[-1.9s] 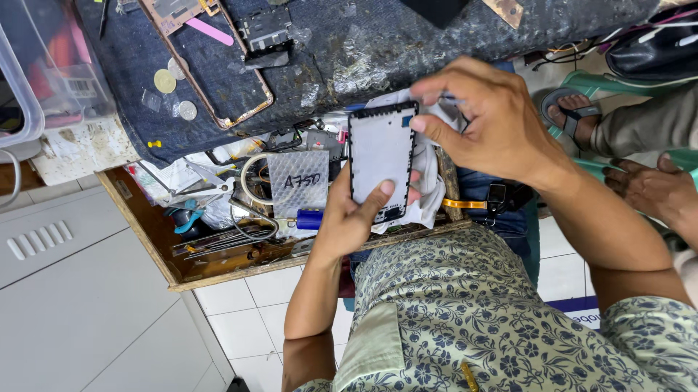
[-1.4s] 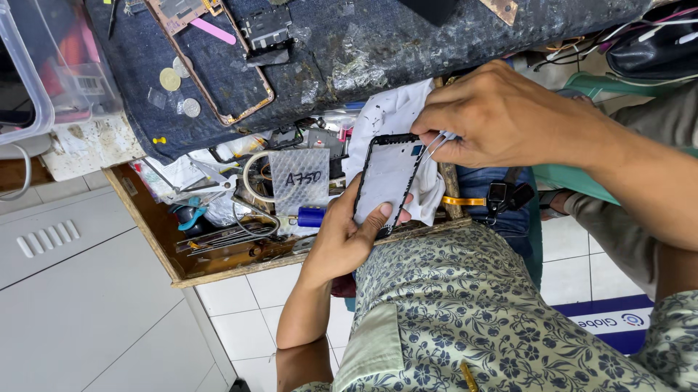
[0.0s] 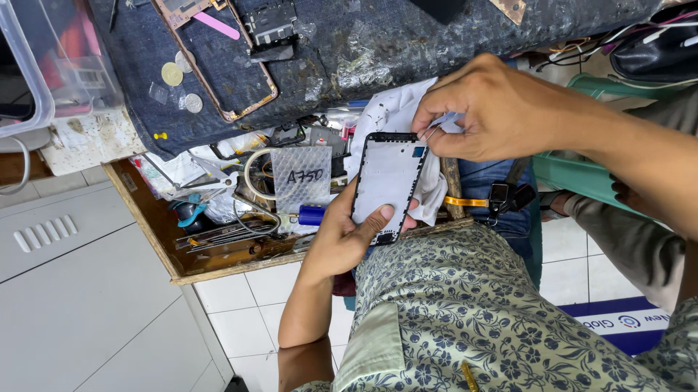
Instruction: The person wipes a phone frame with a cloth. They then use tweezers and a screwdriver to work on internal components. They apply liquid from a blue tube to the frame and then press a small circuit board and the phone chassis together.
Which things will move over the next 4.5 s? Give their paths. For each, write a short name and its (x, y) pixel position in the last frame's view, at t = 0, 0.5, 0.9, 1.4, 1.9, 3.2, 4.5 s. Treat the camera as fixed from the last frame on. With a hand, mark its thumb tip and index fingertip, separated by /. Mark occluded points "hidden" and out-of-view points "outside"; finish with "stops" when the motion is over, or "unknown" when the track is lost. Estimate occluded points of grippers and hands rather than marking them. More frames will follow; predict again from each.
black phone frame with white backing: (388, 185) (387, 181) (377, 178) (382, 171) (321, 176) (76, 280) (290, 189)
blue-handled tool with metal shaft: (311, 216) (311, 216) (311, 216) (311, 216) hidden (356, 263) (356, 186)
thin flat metal blade tool: (440, 123) (451, 115) (452, 106) (444, 106) (428, 119) (383, 131) (383, 131)
left hand: (394, 208)/(392, 170) (395, 206)/(396, 171) (394, 199)/(395, 166) (398, 189)/(395, 163) (351, 189)/(341, 160) (125, 281)/(93, 257) (313, 209)/(313, 170)
right hand: (431, 144)/(421, 127) (431, 135)/(420, 120) (418, 137)/(401, 117) (405, 125)/(402, 118) (399, 139)/(387, 101) (353, 258)/(367, 251) (399, 195)/(373, 166)

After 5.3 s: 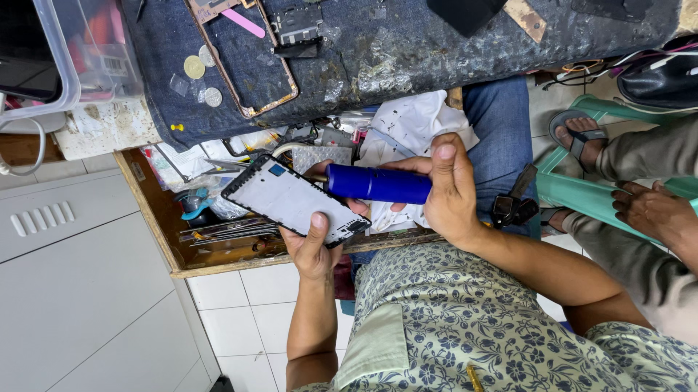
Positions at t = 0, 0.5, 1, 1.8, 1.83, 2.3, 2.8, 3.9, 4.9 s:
black phone frame with white backing: (294, 201) (292, 225) (292, 223) (317, 224) (324, 223) (277, 226) (292, 222) (350, 207) (381, 214)
blue-handled tool with metal shaft: (377, 184) (366, 197) (370, 198) (369, 196) (368, 194) (326, 200) (346, 199) (408, 200) (441, 218)
left hand: (324, 213)/(322, 166) (323, 235)/(319, 185) (325, 232)/(322, 185) (345, 243)/(337, 163) (348, 242)/(343, 165) (305, 244)/(309, 176) (321, 240)/(334, 175) (368, 226)/(372, 174) (395, 235)/(408, 186)
right hand: (447, 146)/(426, 155) (412, 154)/(399, 125) (405, 161)/(392, 144) (395, 174)/(391, 165) (394, 174)/(390, 165) (420, 199)/(427, 192) (538, 151)/(577, 113) (528, 146)/(559, 104) (537, 146)/(538, 108)

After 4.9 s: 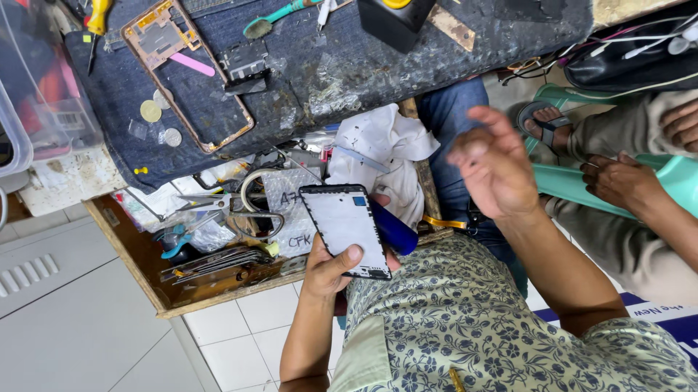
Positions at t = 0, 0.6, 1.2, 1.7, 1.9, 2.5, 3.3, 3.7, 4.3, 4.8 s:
black phone frame with white backing: (346, 231) (346, 230) (350, 235) (390, 232) (366, 230) (346, 176) (344, 164) stops
blue-handled tool with metal shaft: (390, 228) (391, 227) (395, 232) (429, 248) (417, 194) (427, 204) (409, 183) (406, 181) (404, 180) (400, 180)
left hand: (360, 249)/(369, 200) (360, 249)/(369, 199) (362, 251)/(372, 198) (392, 255)/(406, 226) (374, 251)/(387, 218) (361, 189)/(360, 166) (361, 177)/(360, 156) (360, 177)/(356, 160) stops
right hand: (477, 144)/(473, 108) (499, 154)/(503, 118) (529, 119)/(595, 67) (406, 207)/(375, 195) (433, 183)/(406, 166) (419, 196)/(405, 169) (401, 181)/(395, 164) (396, 184)/(392, 162) (395, 184)/(390, 164) (390, 184)/(385, 165)

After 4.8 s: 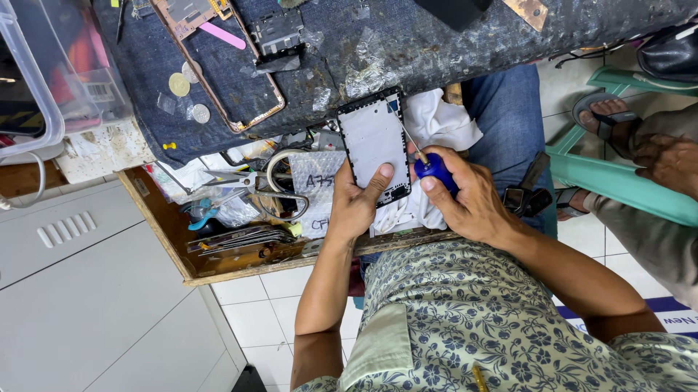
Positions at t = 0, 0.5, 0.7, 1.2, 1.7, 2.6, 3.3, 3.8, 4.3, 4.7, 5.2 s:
black phone frame with white backing: (374, 150) (373, 150) (372, 150) (371, 150) (371, 149) (370, 149) (371, 148) (372, 149) (371, 149) (368, 149) (409, 199)
blue-handled tool with metal shaft: (436, 175) (446, 171) (453, 170) (445, 168) (444, 168) (447, 165) (445, 165) (441, 164) (450, 164) (452, 162) (479, 177)
left hand: (390, 167)/(386, 150) (390, 168)/(390, 147) (389, 167)/(389, 147) (389, 167)/(390, 146) (388, 166)/(389, 146) (389, 166)/(388, 145) (389, 166)/(389, 145) (390, 166)/(390, 146) (389, 166)/(389, 145) (388, 165)/(391, 141) (403, 219)/(402, 172)
right hand: (425, 179)/(420, 156) (433, 177)/(434, 148) (439, 174)/(443, 145) (431, 175)/(436, 142) (430, 175)/(433, 142) (435, 172)/(438, 140) (431, 172)/(435, 139) (428, 172)/(432, 140) (435, 172)/(440, 137) (438, 171)/(444, 134) (446, 196)/(456, 151)

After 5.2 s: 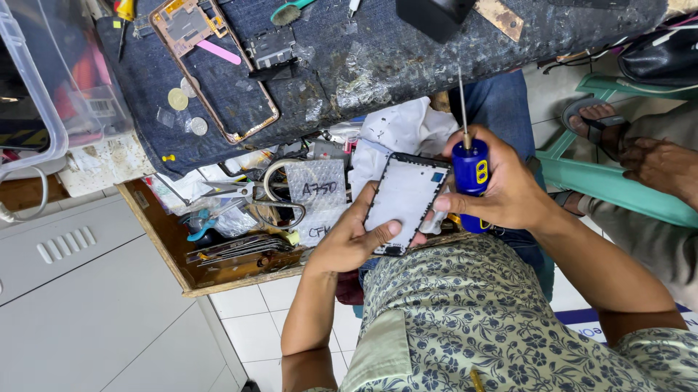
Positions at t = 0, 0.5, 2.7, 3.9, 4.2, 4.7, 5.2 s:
black phone frame with white backing: (404, 204) (329, 208) (351, 170) (383, 152) (386, 150) (381, 151) (387, 153)
blue-handled tool with metal shaft: (471, 181) (385, 225) (428, 213) stops
white cloth: (404, 136) (404, 136) (404, 136) (419, 153) (411, 152) (416, 144) (434, 150)
left hand: (399, 224)/(396, 178) (340, 225)/(337, 187) (365, 183)/(371, 157) (393, 167)/(393, 137) (394, 167)/(399, 141) (389, 167)/(393, 137) (400, 170)/(399, 144)
right hand: (439, 200)/(448, 156) (392, 245)/(389, 215) outside (412, 84)/(406, 74) (427, 94)/(411, 68) (462, 110)/(465, 101) (421, 87)/(413, 77)

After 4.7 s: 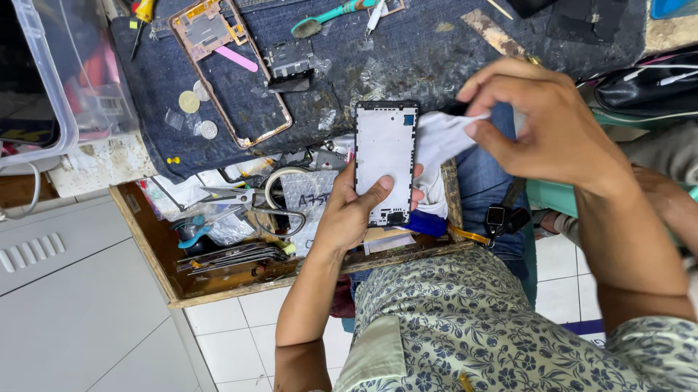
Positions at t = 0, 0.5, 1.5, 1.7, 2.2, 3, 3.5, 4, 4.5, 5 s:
black phone frame with white backing: (385, 162) (389, 165) (392, 181) (393, 181) (383, 189) (397, 188) (395, 189) (396, 188) (390, 197) (399, 204)
white cloth: (438, 152) (438, 155) (435, 167) (434, 167) (443, 167) (435, 176) (436, 178) (434, 182) (437, 157) (409, 155)
left hand: (392, 178)/(396, 150) (401, 181)/(401, 157) (396, 198)/(395, 176) (399, 197)/(397, 175) (394, 205)/(397, 176) (395, 210)/(394, 182) (395, 209)/(394, 180) (402, 206)/(403, 184) (399, 215)/(404, 185) (398, 222)/(401, 199)
right hand: (466, 127)/(470, 119) (428, 104)/(421, 94) (431, 134)/(437, 130) (428, 131)/(440, 127) (434, 136)/(429, 133) (443, 153)/(441, 146) (435, 150)/(437, 140) (442, 148)/(450, 147) (459, 130)/(455, 124) (432, 168)/(431, 154)

